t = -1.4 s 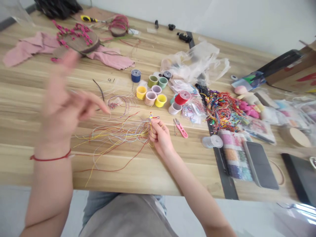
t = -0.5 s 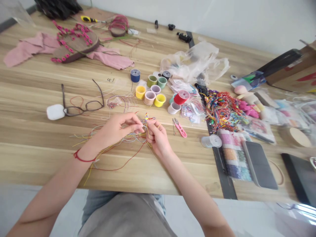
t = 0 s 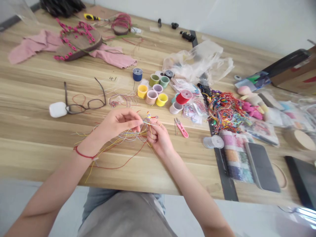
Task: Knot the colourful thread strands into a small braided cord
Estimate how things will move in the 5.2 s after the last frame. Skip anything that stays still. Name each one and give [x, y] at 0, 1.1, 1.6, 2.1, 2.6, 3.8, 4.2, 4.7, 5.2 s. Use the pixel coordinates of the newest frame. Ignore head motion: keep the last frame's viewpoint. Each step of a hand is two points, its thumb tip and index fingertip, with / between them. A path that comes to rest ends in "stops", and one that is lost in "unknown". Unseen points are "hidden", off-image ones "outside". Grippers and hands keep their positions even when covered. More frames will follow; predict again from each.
left hand: [144, 122]/[140, 125] [146, 125]/[140, 128] [147, 128]/[143, 129] [141, 120]/[137, 123] [150, 140]/[149, 139] [145, 127]/[147, 127] [146, 125]/[147, 126] [137, 115]/[138, 117] [137, 112]/[120, 121]

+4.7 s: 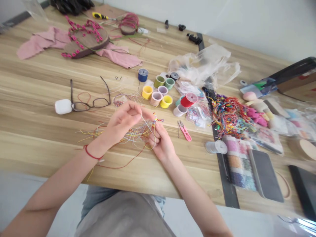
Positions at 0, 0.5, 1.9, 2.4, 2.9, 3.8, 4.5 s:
left hand: [143, 116]/[143, 118] [142, 113]/[125, 121] [144, 117]/[130, 127] [147, 124]/[149, 124] [147, 123]/[147, 124] [146, 122]/[144, 123] [148, 124]/[146, 125]
right hand: [155, 121]/[157, 130] [155, 123]/[156, 129] [154, 123]/[155, 129] [153, 123]/[155, 129] [151, 126]/[153, 125] [154, 124]/[156, 123] [150, 123]/[154, 130]

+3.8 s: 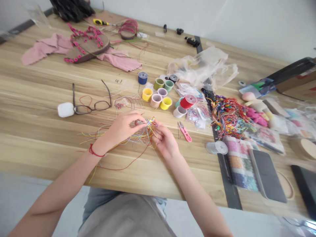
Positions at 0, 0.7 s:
right hand: [154, 125]/[157, 124] [150, 124]/[154, 132]

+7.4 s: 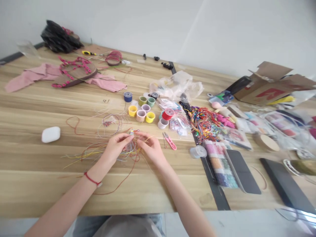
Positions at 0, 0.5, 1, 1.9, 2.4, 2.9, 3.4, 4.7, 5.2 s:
right hand: [137, 140]/[135, 134] [149, 168]/[146, 156] [245, 185]/[248, 191] [248, 185]/[252, 188] [244, 183]/[248, 186] [261, 185]/[277, 198] [135, 137]/[134, 137] [137, 134]/[137, 136] [138, 134]/[139, 137]

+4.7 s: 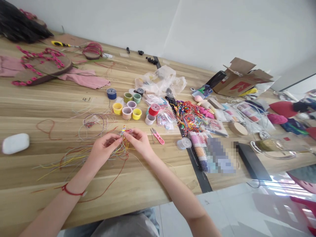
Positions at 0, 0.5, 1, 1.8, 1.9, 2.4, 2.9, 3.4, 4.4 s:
right hand: [123, 134]/[124, 135] [124, 133]/[126, 136] [124, 135]/[127, 138] [125, 135]/[126, 137] [125, 135]/[126, 137] [124, 136]/[126, 136] [123, 140]/[124, 137] [124, 141]/[124, 137] [126, 139]/[125, 136]

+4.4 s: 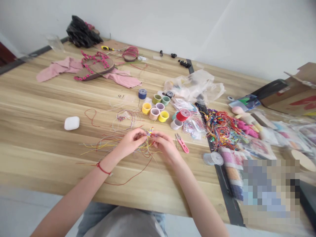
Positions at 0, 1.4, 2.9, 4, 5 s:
left hand: [148, 137]/[147, 138] [147, 138]/[147, 138] [152, 142]/[149, 142] [152, 143]/[151, 145] [149, 137]/[148, 140]
right hand: [152, 138]/[150, 135] [150, 138]/[150, 135] [154, 132]/[155, 132] [157, 129]/[157, 131] [155, 134]/[160, 139]

